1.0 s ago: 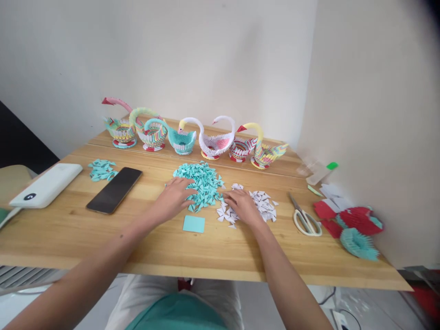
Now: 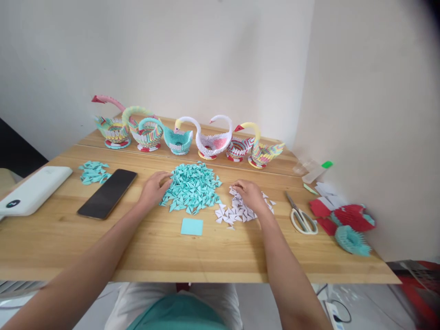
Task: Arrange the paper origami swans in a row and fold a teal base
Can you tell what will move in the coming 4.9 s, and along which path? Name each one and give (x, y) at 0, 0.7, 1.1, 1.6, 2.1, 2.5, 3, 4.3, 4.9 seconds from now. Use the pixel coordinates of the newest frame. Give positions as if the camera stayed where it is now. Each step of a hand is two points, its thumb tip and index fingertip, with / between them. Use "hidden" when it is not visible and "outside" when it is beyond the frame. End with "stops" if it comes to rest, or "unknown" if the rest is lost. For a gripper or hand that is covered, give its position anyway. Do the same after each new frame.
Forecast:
partly assembled teal origami base: (352, 241) (352, 241) (352, 241) (352, 241) (355, 240) (364, 248) (379, 259) hidden hidden
right hand: (233, 186)/(231, 190) (231, 190)/(228, 188) (258, 200)/(253, 195) (357, 238)/(363, 236) (351, 244)/(361, 238) (337, 234)/(337, 230) (336, 229)/(335, 234) (282, 193)/(274, 186) (218, 200)/(207, 194)

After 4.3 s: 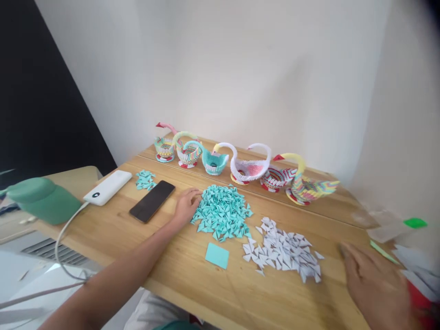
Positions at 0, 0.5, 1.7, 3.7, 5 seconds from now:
right hand: (334, 248)/(322, 235) (249, 234)/(237, 224) (255, 240)/(242, 229) unknown

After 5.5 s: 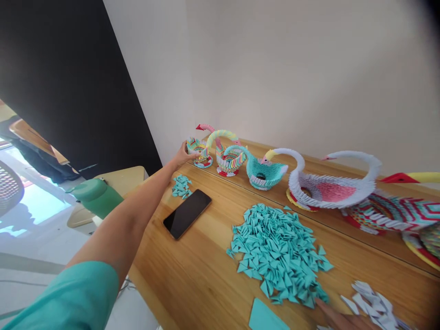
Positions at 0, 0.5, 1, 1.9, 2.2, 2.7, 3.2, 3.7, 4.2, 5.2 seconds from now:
multicolored origami swan with pale green neck: (200, 154) (172, 177) hidden (339, 284) (284, 267) (261, 248) (260, 248) (257, 245) (255, 248) (254, 245)
left hand: (201, 155)/(195, 141) (187, 150)/(197, 143) (274, 200)/(301, 210) (284, 229)/(283, 193) (261, 219)/(269, 194) (252, 209)/(263, 196) (250, 207)/(260, 193) (250, 206)/(256, 193) (250, 207)/(254, 198) (250, 203)/(264, 200)

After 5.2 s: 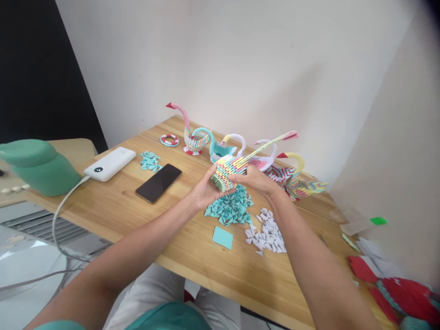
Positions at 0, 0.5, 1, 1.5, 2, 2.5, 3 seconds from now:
left hand: (218, 164)/(226, 163) (208, 160)/(223, 163) (210, 165)/(229, 171) (218, 167)/(223, 166) (217, 168)/(219, 161) (221, 173)/(221, 161) (223, 180)/(221, 151)
right hand: (226, 177)/(224, 171) (248, 168)/(256, 149) (237, 184)/(240, 159) (238, 178)/(249, 158) (254, 169)/(244, 159) (236, 181)/(242, 154) (227, 184)/(245, 149)

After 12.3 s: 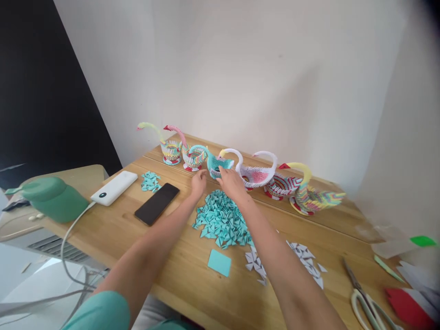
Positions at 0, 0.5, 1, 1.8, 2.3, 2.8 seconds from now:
left hand: (203, 177)/(207, 171) (196, 161)/(198, 152) (193, 149)/(199, 144) (200, 143)/(205, 143) stops
right hand: (218, 179)/(219, 170) (212, 175)/(215, 174) (213, 172)/(216, 174) stops

